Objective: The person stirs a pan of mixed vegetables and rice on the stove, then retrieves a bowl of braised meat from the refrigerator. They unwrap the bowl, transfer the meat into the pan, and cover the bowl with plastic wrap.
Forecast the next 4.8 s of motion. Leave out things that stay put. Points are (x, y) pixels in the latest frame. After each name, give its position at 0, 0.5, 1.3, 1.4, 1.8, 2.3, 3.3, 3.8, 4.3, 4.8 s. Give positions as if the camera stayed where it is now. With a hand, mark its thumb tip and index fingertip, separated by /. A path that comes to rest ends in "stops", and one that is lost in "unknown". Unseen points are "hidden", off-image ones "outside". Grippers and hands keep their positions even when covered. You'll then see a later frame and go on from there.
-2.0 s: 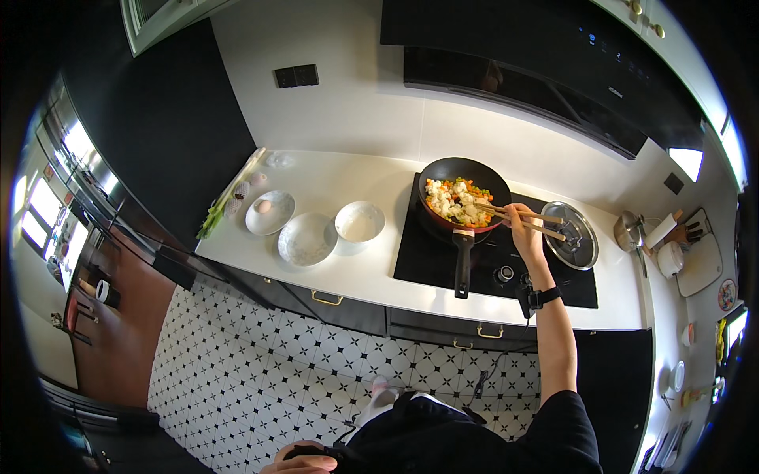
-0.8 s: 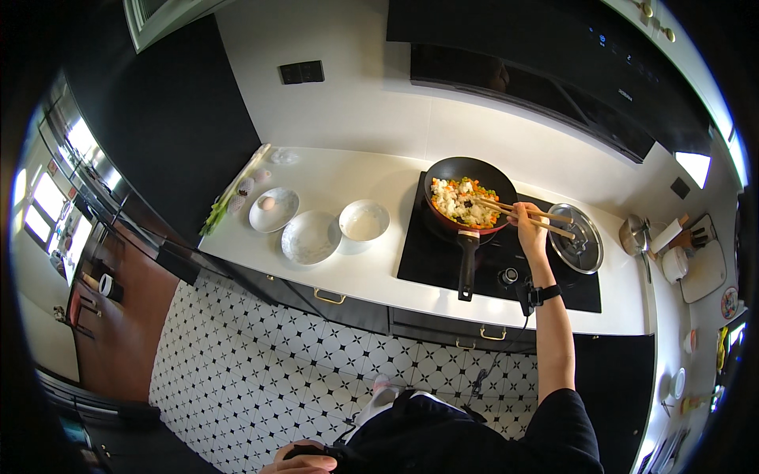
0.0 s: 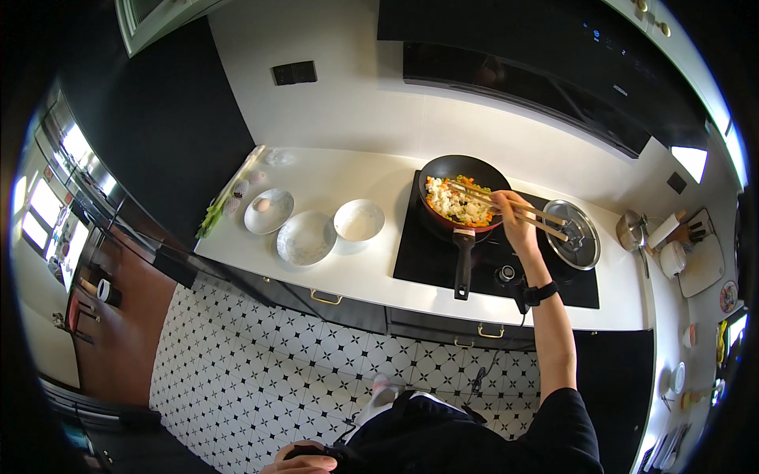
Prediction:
long wooden chopsticks: (508, 206) (511, 215) (483, 218) (494, 219) (533, 211) (510, 201) (547, 216) (498, 214) (521, 225) (523, 226)
left hand: outside/(293, 463) (274, 472)/outside (264, 466)/outside (272, 461)/outside (280, 460)/outside outside (252, 468)/outside (292, 458)/(322, 472) (272, 434)/(315, 446) outside
right hand: (500, 196)/(494, 195) (502, 208)/(499, 207) (472, 212)/(469, 213) (484, 209)/(482, 211) (523, 200)/(520, 199) (497, 190)/(494, 190) (540, 205)/(536, 207) (490, 204)/(484, 206) (510, 213)/(504, 216) (512, 214)/(507, 215)

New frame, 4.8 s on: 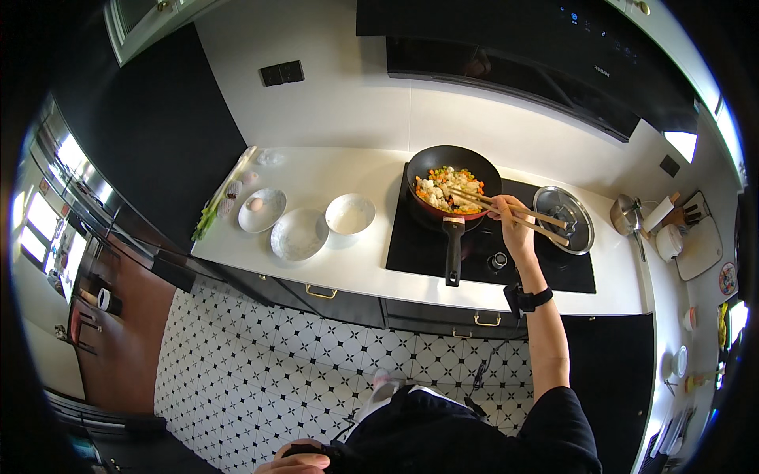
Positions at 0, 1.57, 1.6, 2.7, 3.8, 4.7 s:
long wooden chopsticks: (509, 211) (499, 252) (498, 251) (466, 250) (463, 255) (455, 253)
smartphone: (304, 449) (247, 349) (246, 347) (242, 300) stops
left hand: (250, 471)/outside (277, 411)/(249, 335) (275, 410)/(251, 335) (208, 329)/(260, 293) (211, 322)/(265, 292) (224, 327)/(255, 292)
right hand: (496, 200)/(492, 201) (498, 244)/(493, 237) (497, 243)/(492, 236) (462, 240)/(461, 232) (458, 245)/(457, 238) (451, 244)/(450, 236)

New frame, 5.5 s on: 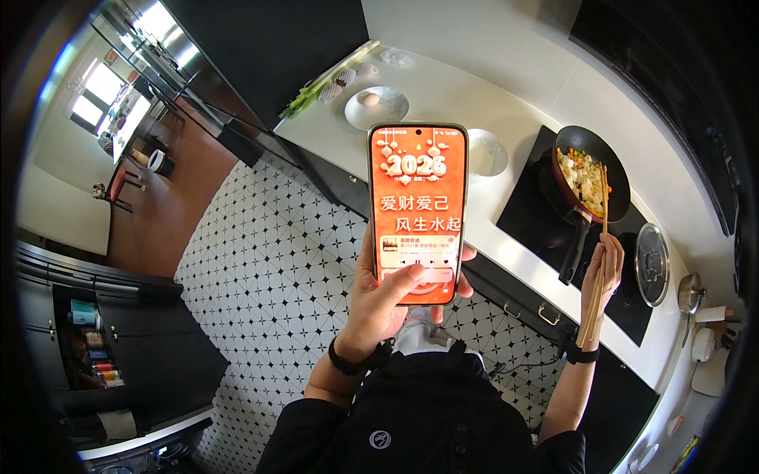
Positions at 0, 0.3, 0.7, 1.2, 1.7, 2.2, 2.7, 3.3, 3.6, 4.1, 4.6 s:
long wooden chopsticks: (601, 255) (601, 254) (602, 251) (609, 263) (615, 272) (623, 261) (597, 257) (514, 195) (486, 176) (483, 173) (480, 164)
smartphone: (417, 214) (417, 214) (413, 212) (430, 253) (449, 298) (462, 322) (378, 275) (310, 165) (317, 145) (320, 131) (322, 125)
left hand: (421, 260)/(420, 207) (398, 264)/(415, 201) (424, 278)/(411, 198) (451, 338)/(436, 251) (442, 404)/(474, 309) (498, 435)/(497, 343) (350, 342)/(418, 292) (294, 162)/(312, 151) (304, 140)/(316, 133) (304, 123)/(323, 121) (308, 118)/(326, 115)
right hand: (603, 244)/(604, 237) (604, 244)/(606, 236) (604, 240)/(606, 233) (615, 257)/(617, 250) (625, 274)/(628, 267) (633, 263)/(637, 255) (609, 264)/(615, 254) (505, 180)/(504, 168) (475, 163)/(474, 150) (469, 159)/(467, 145) (466, 161)/(464, 144)

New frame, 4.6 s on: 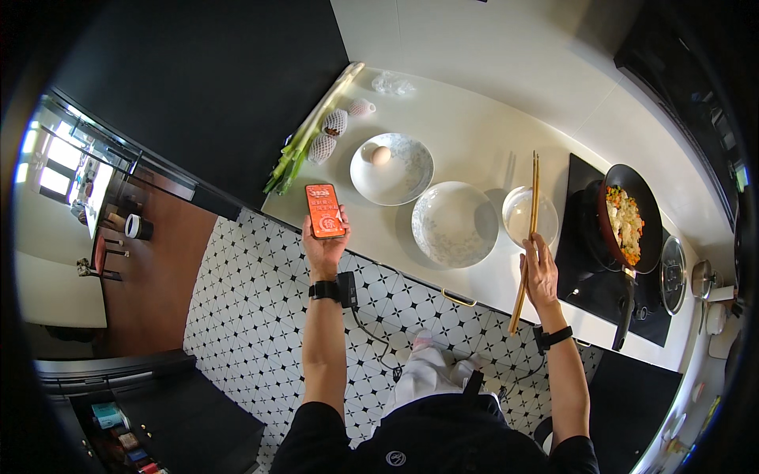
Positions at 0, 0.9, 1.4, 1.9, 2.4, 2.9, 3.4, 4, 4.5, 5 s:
long wooden chopsticks: (530, 241) (531, 216) (532, 218) (526, 234) stops
smartphone: (324, 211) (328, 197) (330, 200) (336, 199) (328, 212) stops
dark pull-out drawer with gold handle: (458, 299) (458, 299) (458, 299) (458, 299) (458, 299) (458, 299) (456, 295) (453, 298) (437, 330) (423, 356)
left hand: (308, 213)/(330, 202) (315, 201)/(325, 195) (330, 202)/(321, 200) (352, 207)/(322, 196) (385, 318)/(373, 307) (437, 345)/(432, 335) (467, 324)/(465, 306) (467, 320)/(472, 305) (459, 353)/(461, 338) (442, 380)/(442, 369)
right hand: (527, 256)/(528, 240) (533, 238)/(535, 219) (533, 240)/(537, 218) (564, 287)/(575, 257) (619, 333)/(627, 329) (597, 338)/(602, 334) (543, 361)/(542, 356) (534, 353)/(534, 347) (521, 341)/(521, 337) (471, 343)/(465, 330)

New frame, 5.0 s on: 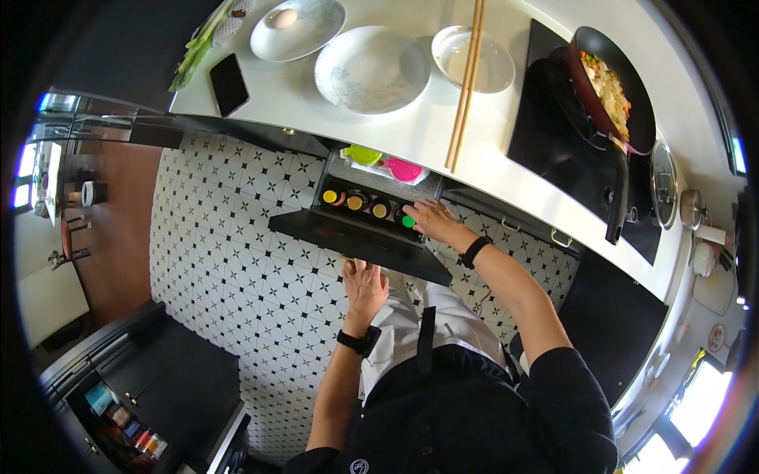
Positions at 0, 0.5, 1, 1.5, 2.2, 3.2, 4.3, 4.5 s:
dark pull-out drawer with gold handle: (359, 246) (369, 235) (379, 178) (386, 162) stops
left hand: (380, 274)/(377, 258) (385, 273)/(384, 253) (365, 230)/(357, 200) (165, 289)/(154, 278) (61, 292)/(59, 286) (38, 160)/(40, 157) unknown
right hand: (417, 226)/(407, 209) (435, 245)/(430, 235) (401, 285)/(392, 277) (208, 251)/(204, 247) (110, 136)/(113, 137) (116, 149)/(115, 147) (139, 264)/(144, 259) (143, 262)/(148, 257)

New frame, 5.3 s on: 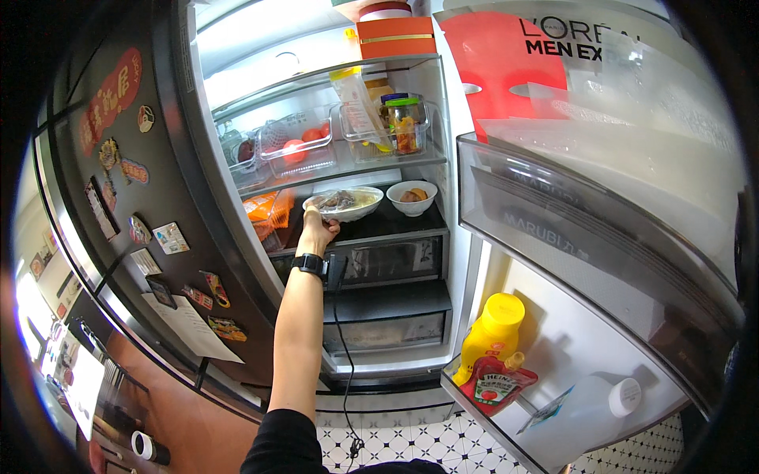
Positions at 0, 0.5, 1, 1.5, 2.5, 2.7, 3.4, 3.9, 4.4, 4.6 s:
dark steel refrigerator door: (587, 261) (588, 263) (567, 304) (393, 312) (448, 296) stops
bowl of braised meat: (344, 204) (345, 247) (250, 434) outside (634, 445) (656, 424) (615, 337) (591, 307) (601, 288) (613, 283)
clear plastic wrap: (344, 200) (345, 244) (248, 432) outside (637, 443) (659, 423) (627, 330) (616, 280) (630, 261) (631, 261)
left hand: (311, 199)/(329, 197) (291, 249)/(319, 244) (205, 426)/(231, 412) outside (569, 445)/(584, 436) (599, 426)/(610, 419) (570, 345)/(575, 343) (552, 324)/(555, 321) (577, 308)/(567, 307) (592, 303)/(580, 303)
right hand: (556, 448)/(559, 440) (557, 454)/(560, 446) outside outside/(352, 458) (627, 435)/(617, 432) (646, 420)/(639, 416) (639, 353)/(627, 356) (625, 305)/(618, 309) (614, 272)/(605, 269) (611, 270)/(602, 260)

